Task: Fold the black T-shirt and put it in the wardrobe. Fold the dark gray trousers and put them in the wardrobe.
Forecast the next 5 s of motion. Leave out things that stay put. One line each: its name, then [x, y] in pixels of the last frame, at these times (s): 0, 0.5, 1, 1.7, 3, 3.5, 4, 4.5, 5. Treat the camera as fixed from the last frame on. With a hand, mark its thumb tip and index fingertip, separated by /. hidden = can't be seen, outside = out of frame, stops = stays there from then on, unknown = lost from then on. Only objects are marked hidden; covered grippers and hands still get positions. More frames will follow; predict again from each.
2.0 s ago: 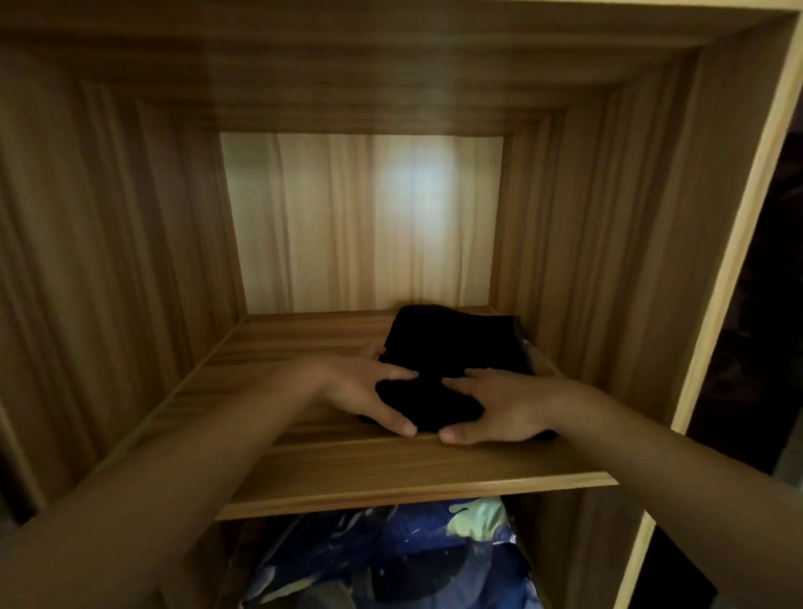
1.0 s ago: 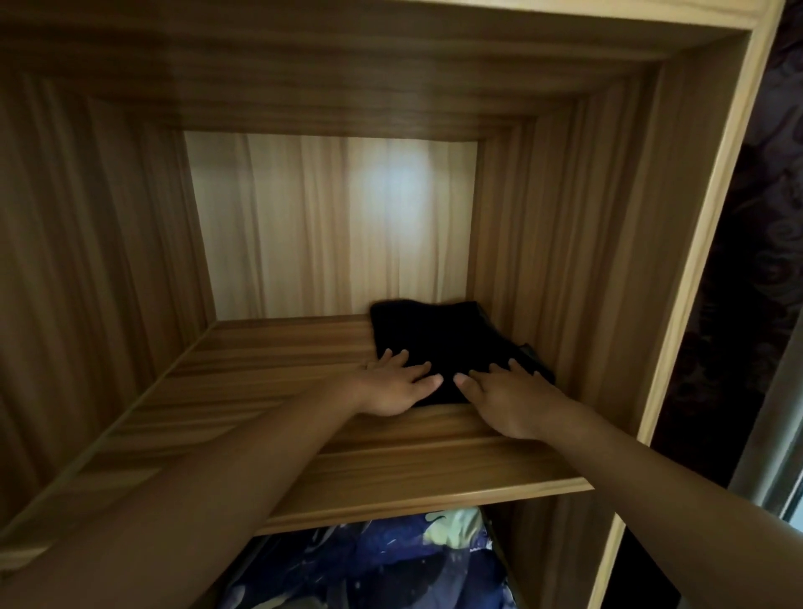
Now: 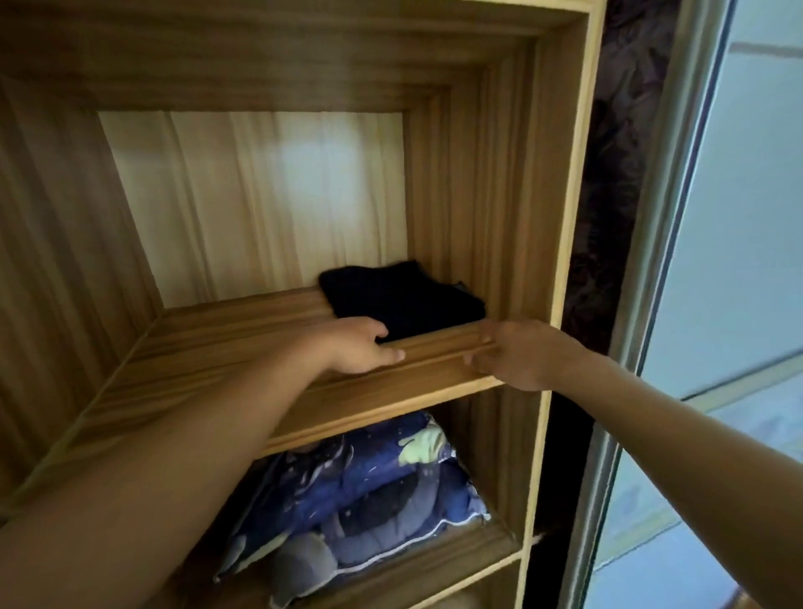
left hand: [406, 350]/[387, 329] [600, 447]/[572, 433] outside outside outside outside outside unknown
right hand: [463, 354]/[482, 352] [704, 542]/[755, 536] outside outside outside outside outside unknown

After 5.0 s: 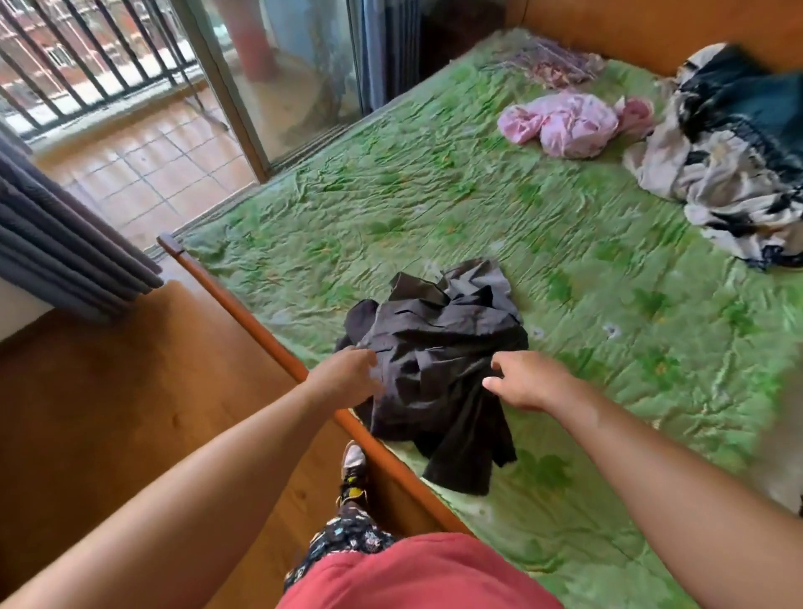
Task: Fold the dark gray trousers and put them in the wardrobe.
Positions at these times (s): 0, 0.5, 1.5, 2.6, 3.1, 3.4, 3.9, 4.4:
dark gray trousers: [439, 358] [441, 354] [470, 356] [612, 272] [565, 270] [553, 266] [682, 197] [783, 141]
left hand: [382, 381]/[379, 371] [352, 314]/[373, 309] [433, 268]/[447, 264] [659, 105]/[665, 118] outside outside outside outside
right hand: [483, 379]/[495, 371] [366, 379]/[368, 366] [531, 336]/[529, 339] outside [677, 336]/[675, 307] [654, 307]/[689, 298] outside outside

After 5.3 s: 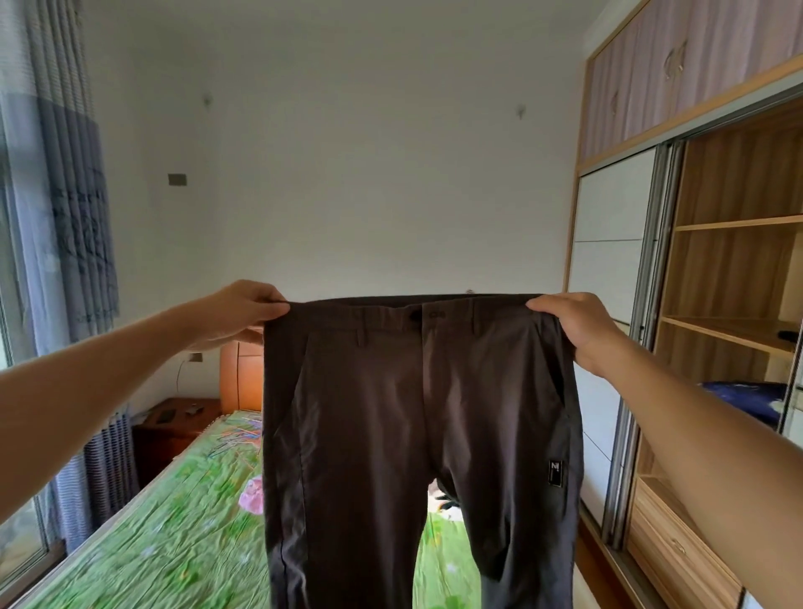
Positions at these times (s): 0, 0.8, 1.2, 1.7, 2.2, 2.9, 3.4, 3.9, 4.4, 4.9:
dark gray trousers: [427, 458] [418, 473] [424, 476] [386, 473] [369, 477] [384, 486] [422, 465] [413, 466] [393, 456] [411, 441]
left hand: [284, 312]/[286, 320] [412, 315]/[426, 314] [392, 355]/[412, 332] [355, 334]/[385, 315] [336, 334]/[367, 311] [328, 334]/[354, 306] [343, 303]/[360, 273] [414, 281]/[402, 278] [391, 249]/[375, 251] [369, 238]/[363, 237]
right hand: [526, 305]/[525, 310] [430, 307]/[425, 319] [458, 330]/[445, 321] [458, 364]/[444, 338] [468, 376]/[456, 378] [449, 334]/[446, 332] [454, 316]/[452, 300] [438, 352]/[440, 337] [477, 412]/[452, 411] [485, 397]/[483, 398]

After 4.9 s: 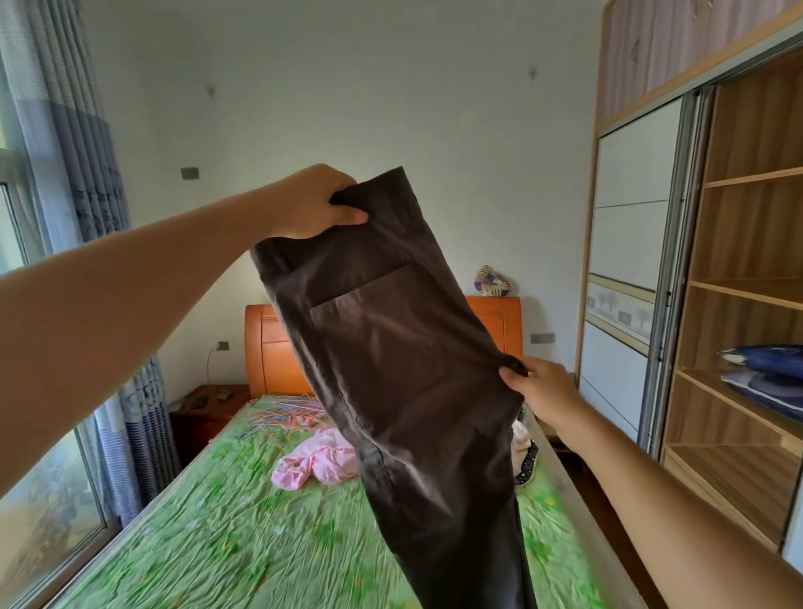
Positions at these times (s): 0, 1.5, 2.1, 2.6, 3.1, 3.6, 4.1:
dark gray trousers: [420, 414] [412, 514] outside hidden outside outside outside
left hand: [366, 213]/[360, 213] [417, 211]/[378, 215] [385, 309]/[397, 290] unknown
right hand: [495, 369]/[493, 370] [530, 485]/[510, 470] [777, 245]/[762, 195] unknown

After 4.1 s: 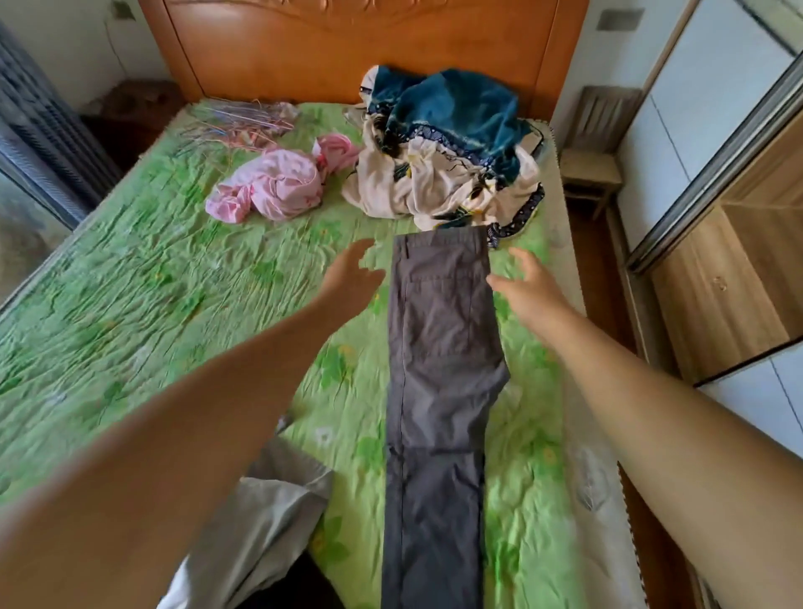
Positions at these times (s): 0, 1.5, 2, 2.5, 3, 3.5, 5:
dark gray trousers: [439, 421] [437, 510] [437, 488] [443, 490] [441, 442] [442, 435] [448, 473]
left hand: [378, 275]/[369, 243] outside outside outside [398, 554]/[402, 545] [397, 575]/[401, 563] [420, 538]/[421, 500]
right hand: [487, 276]/[506, 251] outside outside outside [469, 556]/[459, 550] [459, 566]/[473, 574] [442, 528]/[450, 489]

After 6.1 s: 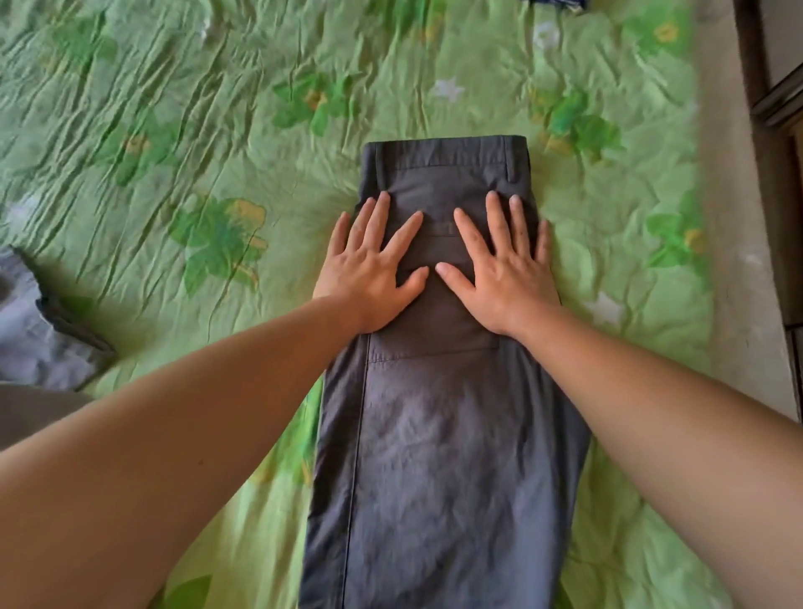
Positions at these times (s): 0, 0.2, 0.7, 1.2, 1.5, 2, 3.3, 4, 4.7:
dark gray trousers: [445, 408] [445, 408] [445, 408] [440, 420] [443, 354] [443, 348] [442, 439] [440, 415] [445, 402]
left hand: [424, 270]/[414, 213] [426, 265]/[416, 208] outside outside [349, 414]/[335, 411] outside outside [355, 496]/[351, 451] outside
right hand: [442, 265]/[463, 212] [440, 262]/[462, 211] outside outside [498, 440]/[505, 451] outside outside/[482, 554] [503, 422]/[499, 404] outside

